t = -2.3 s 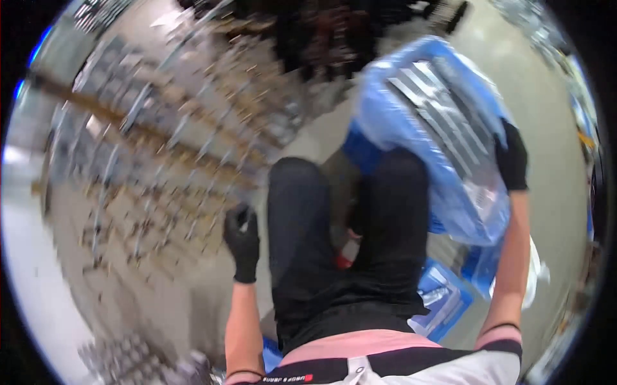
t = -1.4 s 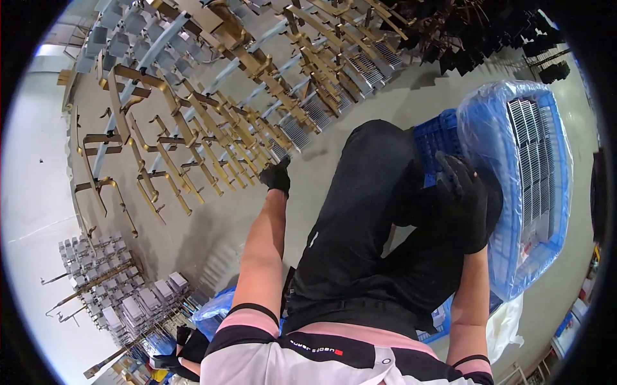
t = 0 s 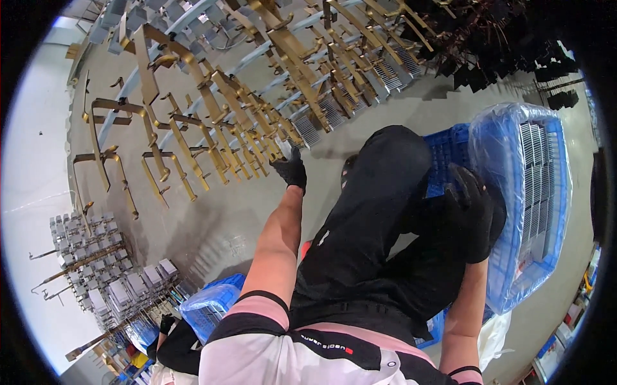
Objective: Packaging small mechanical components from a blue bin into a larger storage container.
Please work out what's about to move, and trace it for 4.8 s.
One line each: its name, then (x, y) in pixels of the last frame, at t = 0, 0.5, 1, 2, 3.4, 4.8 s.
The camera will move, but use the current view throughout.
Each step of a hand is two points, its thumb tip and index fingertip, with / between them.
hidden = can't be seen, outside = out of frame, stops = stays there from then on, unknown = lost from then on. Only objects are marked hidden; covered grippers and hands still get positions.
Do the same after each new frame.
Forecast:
finned aluminum heat sink: (286, 147) (296, 147) (315, 171) (545, 253) hidden hidden
finned aluminum heat sink: (306, 129) (306, 129) (306, 129) (306, 129) (306, 129) (325, 156)
left hand: (297, 150)/(272, 156) (293, 154)/(274, 155) (308, 193)/(291, 179) (430, 201)/(434, 188) (309, 156)/(305, 158) (323, 165)/(312, 167)
right hand: (454, 189)/(458, 167) (456, 190)/(458, 168) (455, 195)/(462, 173) (535, 261)/(555, 248) (442, 208)/(444, 183) (442, 193)/(448, 166)

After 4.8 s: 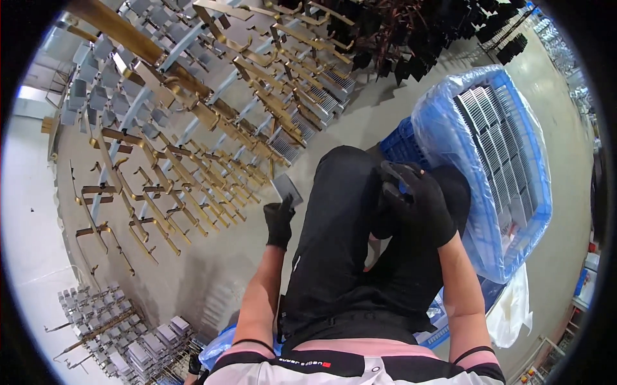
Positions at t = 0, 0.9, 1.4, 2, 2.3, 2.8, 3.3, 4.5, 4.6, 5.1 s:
finned aluminum heat sink: (286, 190) (536, 206) (514, 210) (511, 209) (514, 212) stops
finned aluminum heat sink: (327, 102) (327, 102) (327, 102) (327, 102) (327, 102) (327, 102) (306, 102) (429, 134) (494, 162) (521, 236)
left hand: (288, 198)/(279, 202) (382, 210)/(376, 187) (380, 189)/(370, 165) (368, 165)/(357, 143) (354, 152)/(343, 140) (309, 128)/(306, 107) (288, 107)/(284, 97) (409, 168)/(394, 148) (435, 180)/(420, 151) (401, 171)/(391, 137)
right hand: (391, 192)/(388, 165) (526, 228)/(551, 205) (506, 224)/(519, 204) (510, 224)/(513, 215) (513, 227)/(515, 214) (443, 228)/(452, 208) (405, 224)/(413, 200) (448, 206)/(481, 165) (460, 200)/(503, 162) (509, 250)/(531, 221)

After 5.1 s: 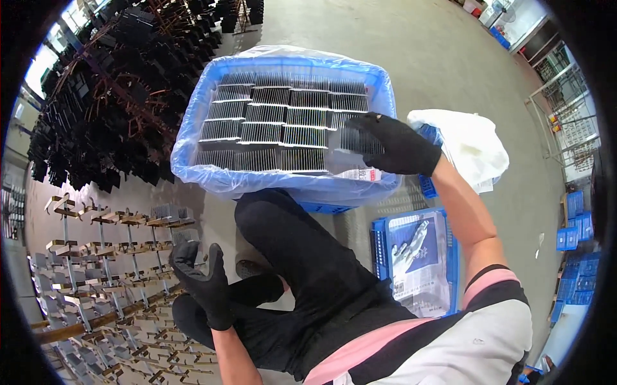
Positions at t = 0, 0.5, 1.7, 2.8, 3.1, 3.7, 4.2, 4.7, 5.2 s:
finned aluminum heat sink: (172, 214) (172, 214) (174, 216) (189, 211) (179, 207) (350, 127) (348, 164) (353, 166) (353, 166)
left hand: (214, 249)/(187, 242) (219, 252)/(198, 249) (178, 219)/(174, 216) (207, 226)/(201, 215) (196, 225)/(177, 214) (243, 233)/(209, 221) (240, 247)/(218, 239) (202, 213)/(185, 202) (187, 174)/(184, 166)
right hand: (368, 159)/(349, 118) (365, 154)/(354, 136) (238, 280)/(219, 264) (223, 264)/(211, 228) (231, 234)/(230, 173) (369, 148)/(371, 99) (364, 177)/(348, 152) (373, 142)/(386, 103) (397, 174)/(402, 179)

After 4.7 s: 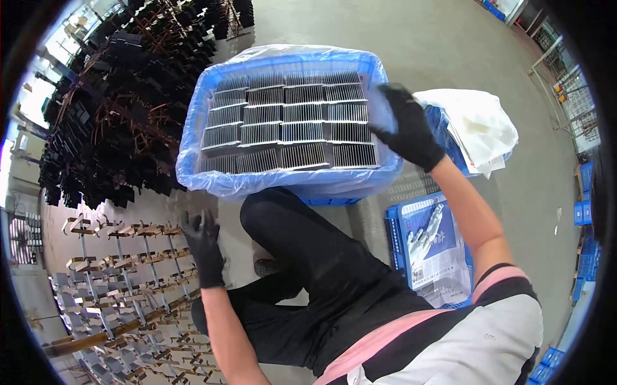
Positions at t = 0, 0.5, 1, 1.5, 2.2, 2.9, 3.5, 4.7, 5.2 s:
clear plastic crate liner: (287, 125) (286, 133) (326, 115) (319, 144) (310, 133) (299, 121) (316, 125) (310, 135) (296, 127)
blue crate holding newspaper and white gloves: (431, 248) (431, 248) (431, 248) (431, 248) (431, 248) (446, 258) (451, 256) (439, 253) (439, 253)
left hand: (210, 217)/(194, 208) (193, 182)/(189, 174) (263, 146)/(253, 111) (233, 158)/(238, 146) (250, 144)/(260, 127) (245, 135)/(250, 123) (268, 135)/(265, 127) (238, 149)/(219, 121) (211, 134)/(204, 126)
right hand: (370, 129)/(378, 87) (398, 159)/(404, 164) (373, 152)/(372, 120) (368, 143)/(365, 135) (397, 262)/(415, 248) (393, 269)/(397, 269) (435, 228)/(445, 224) (423, 198)/(423, 193) (381, 65)/(375, 59)

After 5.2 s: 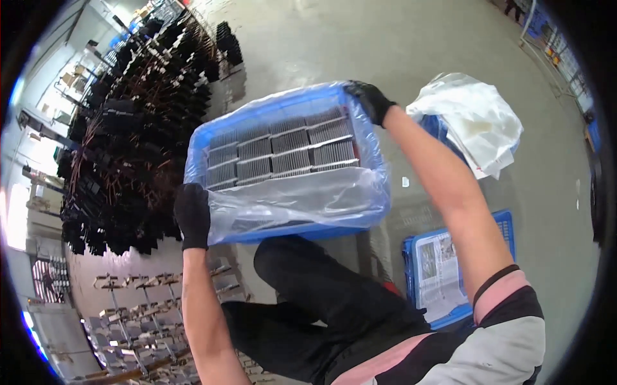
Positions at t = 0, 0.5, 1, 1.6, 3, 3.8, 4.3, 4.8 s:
clear plastic crate liner: (287, 178) (289, 177) (285, 181) (272, 180) (279, 183) (298, 172) (276, 181) (279, 177)
left hand: (210, 194)/(203, 188) (253, 178)/(244, 168) (197, 200)/(171, 185) (211, 195)/(210, 190) (290, 210)/(289, 195) (282, 191)/(276, 167) (283, 191)/(278, 165) (306, 180)/(293, 157)
right hand: (360, 94)/(354, 87) (332, 129)/(326, 124) (331, 103)/(329, 87) (284, 123)/(276, 100) (236, 159)/(221, 143) (390, 138)/(385, 134) (274, 156)/(271, 153) (290, 165)/(268, 138)

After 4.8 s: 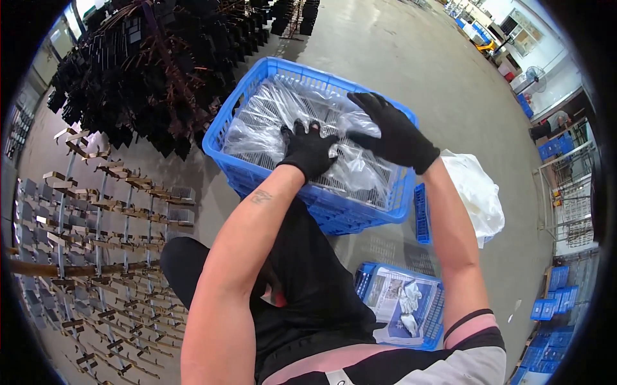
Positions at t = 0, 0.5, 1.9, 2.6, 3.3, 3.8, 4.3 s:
clear plastic crate liner: (313, 142) (313, 125) (301, 137) (301, 137) (301, 137) (301, 137) hidden
left hand: (334, 159)/(334, 135) (320, 134)/(315, 116) (183, 277)/(168, 265) (58, 183)/(65, 206) (290, 129)/(271, 137) (326, 211)/(323, 204) (364, 97)/(356, 96)
right hand: (350, 136)/(345, 104) (342, 129)/(337, 111) (324, 121)/(320, 116) (414, 285)/(419, 278) (413, 352)/(414, 351) (458, 306)/(457, 304) (439, 272)/(435, 277)

